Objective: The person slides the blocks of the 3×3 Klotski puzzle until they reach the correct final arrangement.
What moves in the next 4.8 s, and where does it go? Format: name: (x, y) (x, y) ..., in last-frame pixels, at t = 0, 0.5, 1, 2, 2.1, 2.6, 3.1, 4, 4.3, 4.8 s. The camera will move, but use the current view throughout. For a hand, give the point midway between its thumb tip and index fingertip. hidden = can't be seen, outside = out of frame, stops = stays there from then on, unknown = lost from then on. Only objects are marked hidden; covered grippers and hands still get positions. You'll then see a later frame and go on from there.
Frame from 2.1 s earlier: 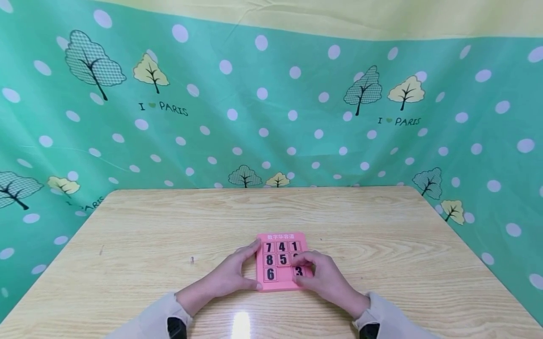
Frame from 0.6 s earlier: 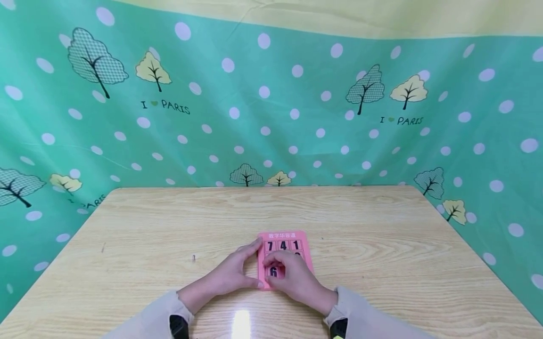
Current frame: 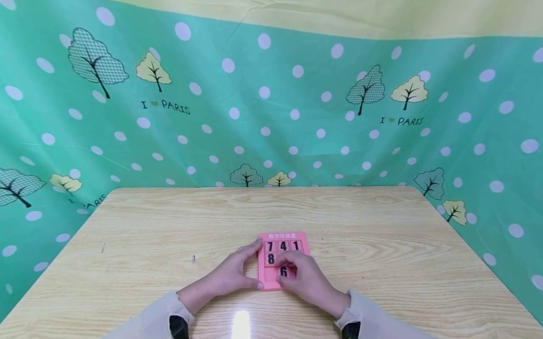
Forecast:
pink number 8 tile: (271, 259) (271, 259) (271, 259) (272, 272) stops
pink number 7 tile: (270, 247) (270, 247) (270, 247) (270, 247) (270, 247) (270, 247) (270, 247) (270, 249) (270, 255) (271, 260)
right hand: (272, 275) (276, 273) (273, 260) (273, 270) (273, 271) (274, 261) (273, 248) (271, 249) (271, 255) (274, 257)

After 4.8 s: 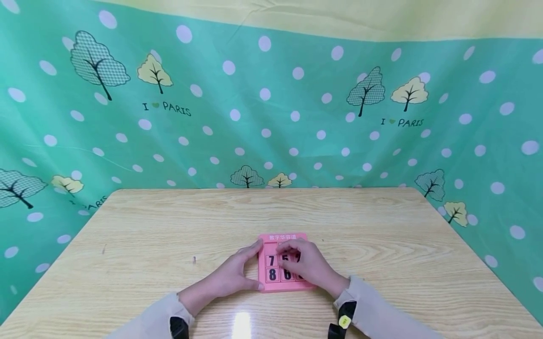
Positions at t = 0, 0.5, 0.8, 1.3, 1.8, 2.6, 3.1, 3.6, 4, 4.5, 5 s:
pink number 4 tile: (283, 246) (283, 246) (283, 246) (283, 248) (283, 248) (275, 248) (271, 249) stops
right hand: (274, 259) (286, 247) (286, 248) (285, 248) (286, 248) (277, 248) (272, 249) (293, 245) stops

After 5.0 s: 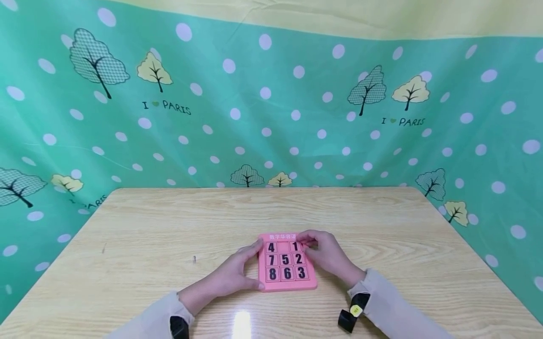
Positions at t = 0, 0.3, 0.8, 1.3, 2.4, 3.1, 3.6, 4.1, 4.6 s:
pink number 1 tile: (295, 247) (288, 246) stops
pink number 2 tile: (299, 259) (299, 259) (299, 259) (298, 259) (298, 255) (296, 250) stops
right hand: (297, 247) (290, 246) (287, 248) (299, 259) (299, 257) (297, 253) (297, 248) (298, 253) (300, 271)

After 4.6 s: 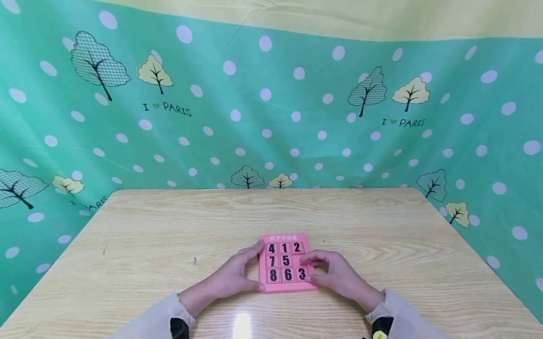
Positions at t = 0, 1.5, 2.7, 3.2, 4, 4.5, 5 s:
pink number 3 tile: (301, 274) (300, 266) (299, 260) stops
right hand: (301, 272) (297, 268) (292, 271) (282, 276) (278, 276) (279, 276) (288, 276)

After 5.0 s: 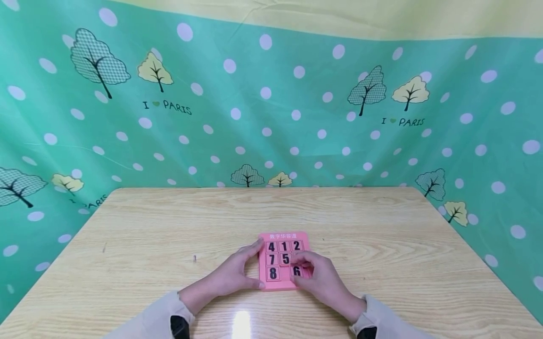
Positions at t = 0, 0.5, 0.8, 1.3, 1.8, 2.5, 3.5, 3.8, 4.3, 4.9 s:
pink number 8 tile: (273, 273) (273, 273) (273, 273) (273, 273) (273, 273) (276, 272) (285, 272) stops
right hand: (288, 274) (293, 274) (287, 275) (270, 274) (264, 272) (266, 272) (273, 274) (276, 273) (277, 265) (275, 261)

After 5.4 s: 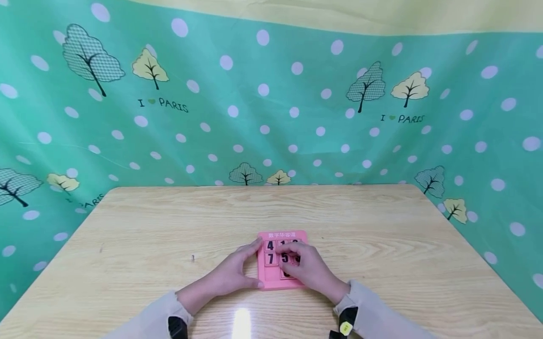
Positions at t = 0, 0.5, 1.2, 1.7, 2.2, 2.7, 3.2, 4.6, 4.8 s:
pink number 7 tile: (271, 259) (271, 263) (271, 272) stops
pink number 4 tile: (270, 246) (270, 246) (270, 246) (270, 246) (270, 246) (269, 246) (270, 253) (271, 259) (271, 259)
right hand: (274, 260) (273, 264) (274, 272) (272, 265) (274, 248) (270, 248) (270, 254) (285, 245) (286, 245)

